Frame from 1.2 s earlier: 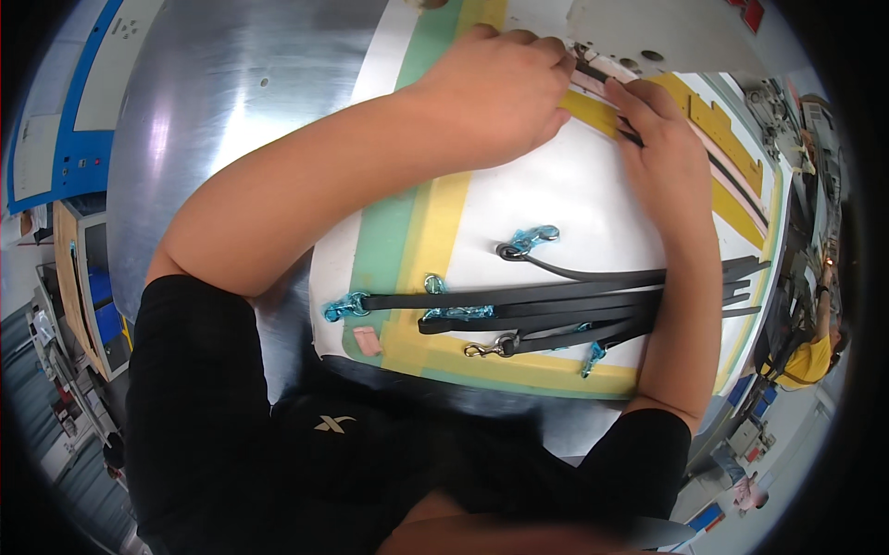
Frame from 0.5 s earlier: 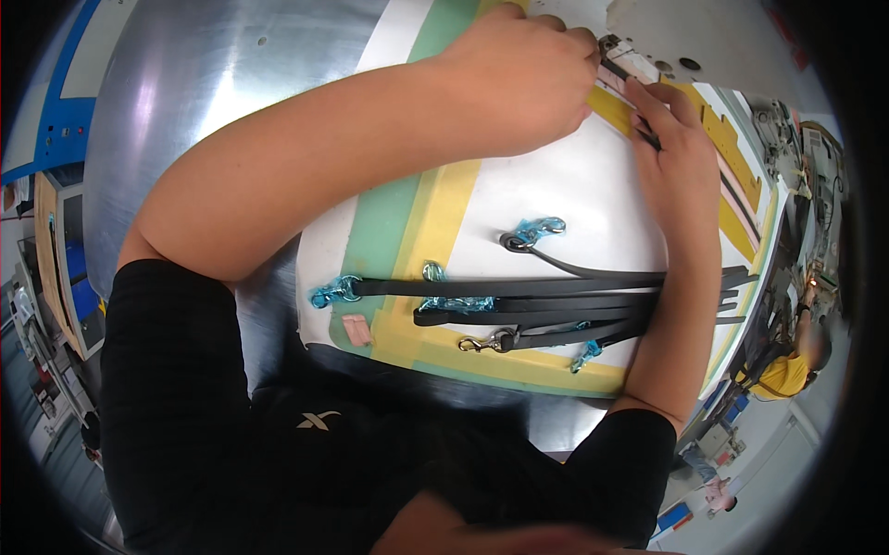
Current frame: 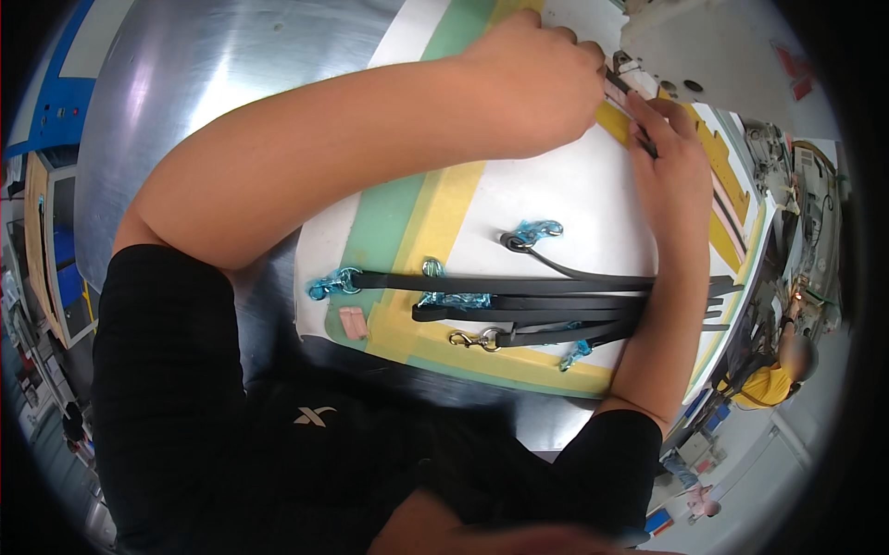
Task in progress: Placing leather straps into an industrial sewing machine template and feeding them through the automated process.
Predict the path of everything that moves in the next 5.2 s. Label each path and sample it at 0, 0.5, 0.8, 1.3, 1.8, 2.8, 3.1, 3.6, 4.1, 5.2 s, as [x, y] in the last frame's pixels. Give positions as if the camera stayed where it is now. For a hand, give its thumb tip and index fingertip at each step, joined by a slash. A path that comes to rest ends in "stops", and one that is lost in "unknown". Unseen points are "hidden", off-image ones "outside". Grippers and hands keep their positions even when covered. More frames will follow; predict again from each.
black strap with blue clasp: [686, 150] [694, 154] [695, 156] [690, 156] [683, 144] [666, 123] [661, 116] [656, 105] [650, 97] [636, 86]
small black thread snips: [645, 143] [665, 162] [652, 150] [661, 153] [662, 149] [670, 158] [688, 175] [685, 170] [701, 188] [716, 211]
left hand: [576, 113]/[579, 74] [571, 114]/[574, 73] [576, 119]/[583, 73] [585, 113]/[581, 70] [597, 127]/[585, 77] [627, 143]/[624, 87] [629, 147]/[623, 93] [652, 170]/[651, 107] [661, 176]/[662, 120] [670, 183]/[672, 139]
right hand: [640, 140]/[631, 99] [662, 161]/[657, 125] [653, 155]/[651, 121] [665, 160]/[660, 125] [668, 161]/[661, 127] [676, 170]/[670, 134] [689, 181]/[685, 149] [686, 179]/[682, 144] [701, 195]/[698, 162] [718, 218]/[715, 186]

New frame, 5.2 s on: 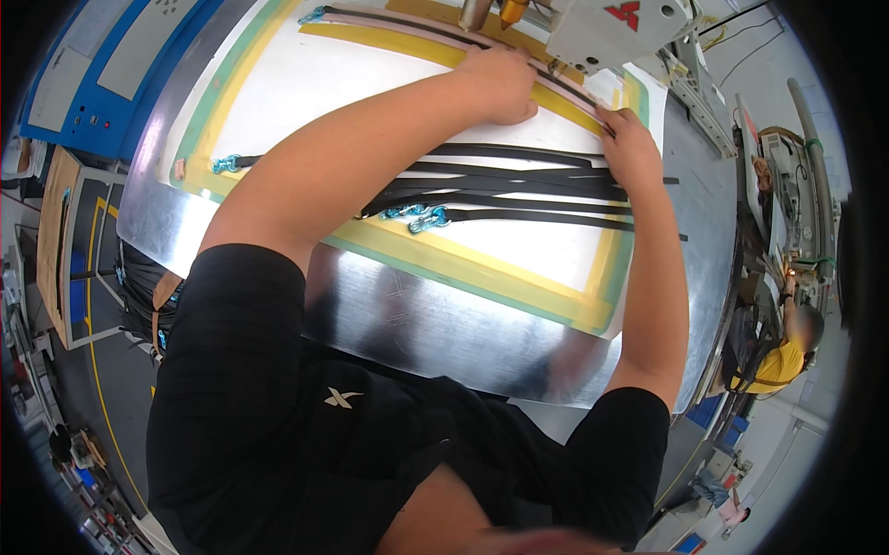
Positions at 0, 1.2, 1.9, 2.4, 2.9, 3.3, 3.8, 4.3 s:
black strap with blue clasp: [479, 47] [469, 39] [441, 36] [425, 35] [394, 70] [348, 132] [319, 151] hidden
small black thread snips: [608, 130] [597, 133] [594, 139] [593, 138] [602, 136] [580, 116] [559, 110] [572, 144]
left hand: [529, 105]/[529, 78] [553, 118]/[555, 83] [396, 27]/[369, 26] [307, 2]/[277, 16] [190, 103]/[185, 134] [164, 213]/[163, 242] [169, 222]/[183, 226] [158, 276]/[156, 279]
right hand: [611, 134]/[600, 110] [598, 135]/[593, 110] [597, 143]/[592, 122] [595, 141]/[593, 125] [597, 140]/[609, 128] [580, 125]/[586, 100] [546, 111]/[556, 68] [543, 140]/[540, 107]

